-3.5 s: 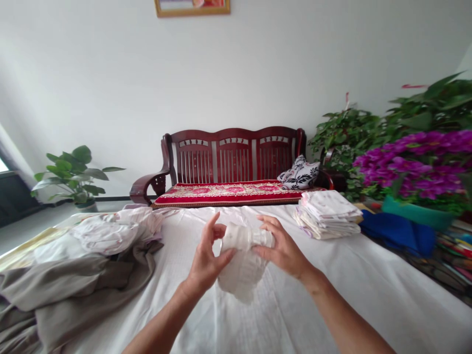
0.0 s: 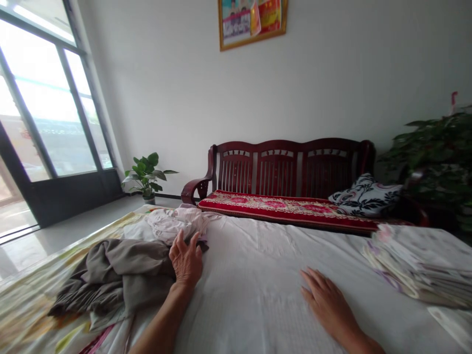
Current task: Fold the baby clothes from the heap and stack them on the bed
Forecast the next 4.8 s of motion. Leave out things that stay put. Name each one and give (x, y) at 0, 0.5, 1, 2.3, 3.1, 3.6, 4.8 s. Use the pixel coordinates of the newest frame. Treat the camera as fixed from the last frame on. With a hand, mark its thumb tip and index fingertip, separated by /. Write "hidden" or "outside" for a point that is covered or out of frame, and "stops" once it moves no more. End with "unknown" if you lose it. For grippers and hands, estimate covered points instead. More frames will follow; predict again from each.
pale pink patterned baby pants: (171, 223) (175, 224) (177, 221) (275, 280) (271, 279) (304, 285) (296, 298)
left hand: (197, 245)/(197, 233) (181, 239)/(179, 231) (193, 225)/(192, 224) (230, 257)/(232, 258) (229, 252)/(231, 252) (247, 271)/(251, 263) (261, 270)/(262, 262)
right hand: (305, 286)/(300, 272) (305, 286)/(300, 273) (304, 284)/(299, 271) (323, 280)/(316, 265) (296, 284)/(293, 287) (353, 265)/(340, 268) (306, 284)/(304, 283)

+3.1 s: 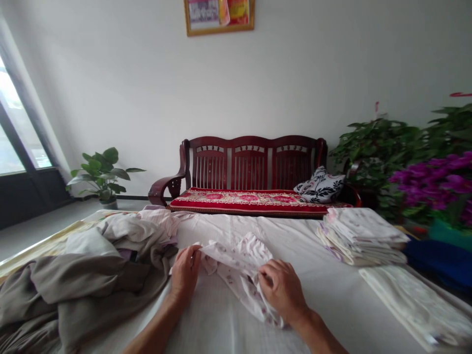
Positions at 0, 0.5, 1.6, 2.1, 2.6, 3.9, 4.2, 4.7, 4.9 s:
pale pink patterned baby pants: (240, 272) (269, 272) (261, 286) (281, 261) (286, 289) (272, 278) (272, 275) (273, 276) (266, 269)
left hand: (199, 251)/(201, 251) (218, 268)/(222, 259) (232, 264)/(233, 256) (222, 266)/(221, 274) (226, 259)/(224, 247) (191, 239)/(192, 238) (193, 237)/(192, 231) (207, 279)/(204, 280) (184, 251)/(179, 251)
right hand: (263, 272)/(260, 276) (308, 246)/(300, 250) (270, 271)/(269, 269) (333, 244)/(325, 238) (332, 251)/(317, 259) (321, 256)/(319, 245) (328, 255)/(327, 239) (328, 256)/(325, 242) (330, 264)/(324, 250)

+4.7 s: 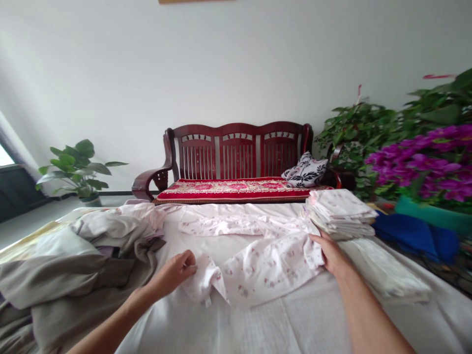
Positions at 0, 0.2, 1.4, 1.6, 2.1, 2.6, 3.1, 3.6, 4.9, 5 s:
pale pink patterned baby pants: (258, 258) (251, 252) (248, 252) (249, 252) (246, 253) (243, 252) (244, 252) (240, 252) (235, 254) (236, 255)
left hand: (195, 267)/(192, 268) (168, 243)/(164, 243) (115, 270)/(139, 259) (116, 270)/(138, 258) (183, 271)/(188, 260) (175, 275)/(179, 254) (182, 226)/(183, 223) (187, 221)/(188, 222) (160, 258)/(163, 251) (159, 258)/(161, 251)
right hand: (308, 235)/(306, 223) (309, 242)/(305, 230) (314, 239)/(319, 241) (314, 238)/(318, 241) (316, 238)/(313, 229) (275, 253)/(276, 238) (291, 244)/(288, 237) (291, 244)/(288, 236) (297, 221)/(292, 220) (299, 221)/(293, 219)

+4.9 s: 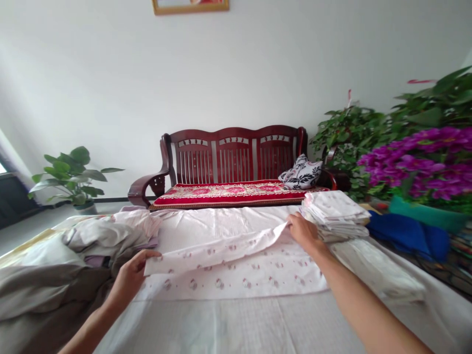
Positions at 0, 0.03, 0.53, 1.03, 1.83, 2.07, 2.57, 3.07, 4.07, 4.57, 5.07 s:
pale pink patterned baby pants: (232, 260) (233, 260) (233, 270) (234, 272) (235, 266) stops
left hand: (155, 265)/(158, 259) (154, 265)/(156, 258) (150, 270)/(145, 270) (150, 262)/(151, 260) (156, 251)/(154, 250) (171, 258)/(175, 252) (173, 265)/(177, 252) (172, 264)/(176, 251) (237, 268)/(242, 271) (223, 283)/(228, 261) (159, 263)/(164, 254)
right hand: (293, 224)/(288, 223) (295, 224)/(289, 222) (327, 269)/(318, 269) (320, 249)/(316, 239) (300, 238)/(302, 235) (306, 242)/(307, 235) (315, 251)/(319, 243) (320, 258)/(324, 254) (276, 249)/(270, 238) (288, 258)/(287, 244) (289, 258)/(286, 245)

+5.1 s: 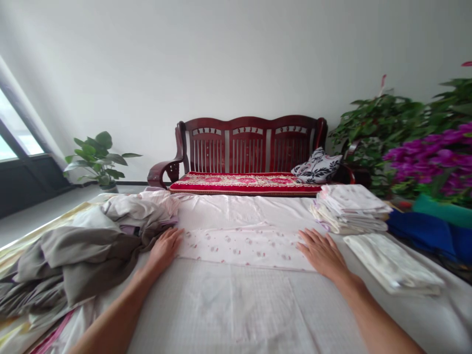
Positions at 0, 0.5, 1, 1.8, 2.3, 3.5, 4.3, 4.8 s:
pale pink patterned baby pants: (243, 246) (243, 246) (243, 247) (242, 246) (242, 246) (251, 246) (268, 246) (270, 246)
left hand: (180, 238)/(183, 231) (171, 231)/(169, 233) (173, 231)/(172, 232) (173, 227)/(173, 227) (173, 229)/(173, 231) (176, 234)/(170, 240) (214, 229)/(214, 233) (210, 240)/(213, 230)
right hand: (301, 245)/(298, 233) (301, 244)/(299, 233) (301, 244)/(299, 233) (301, 244)/(299, 233) (301, 244)/(299, 234) (209, 248)/(208, 233) (212, 232)/(213, 232) (219, 244)/(220, 232)

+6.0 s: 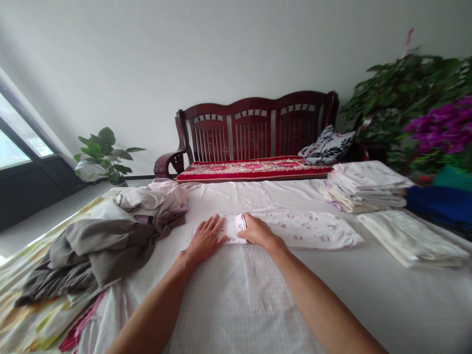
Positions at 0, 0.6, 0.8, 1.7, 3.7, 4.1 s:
pale pink patterned baby pants: (280, 229) (280, 229) (280, 228) (290, 227) (302, 228) (303, 229)
left hand: (226, 236)/(224, 219) (229, 234)/(230, 219) (225, 233)/(225, 219) (237, 206)/(229, 211) (262, 225)/(261, 213) (269, 235)/(270, 219)
right hand: (241, 235)/(242, 223) (228, 235)/(230, 218) (232, 237)/(234, 220) unknown

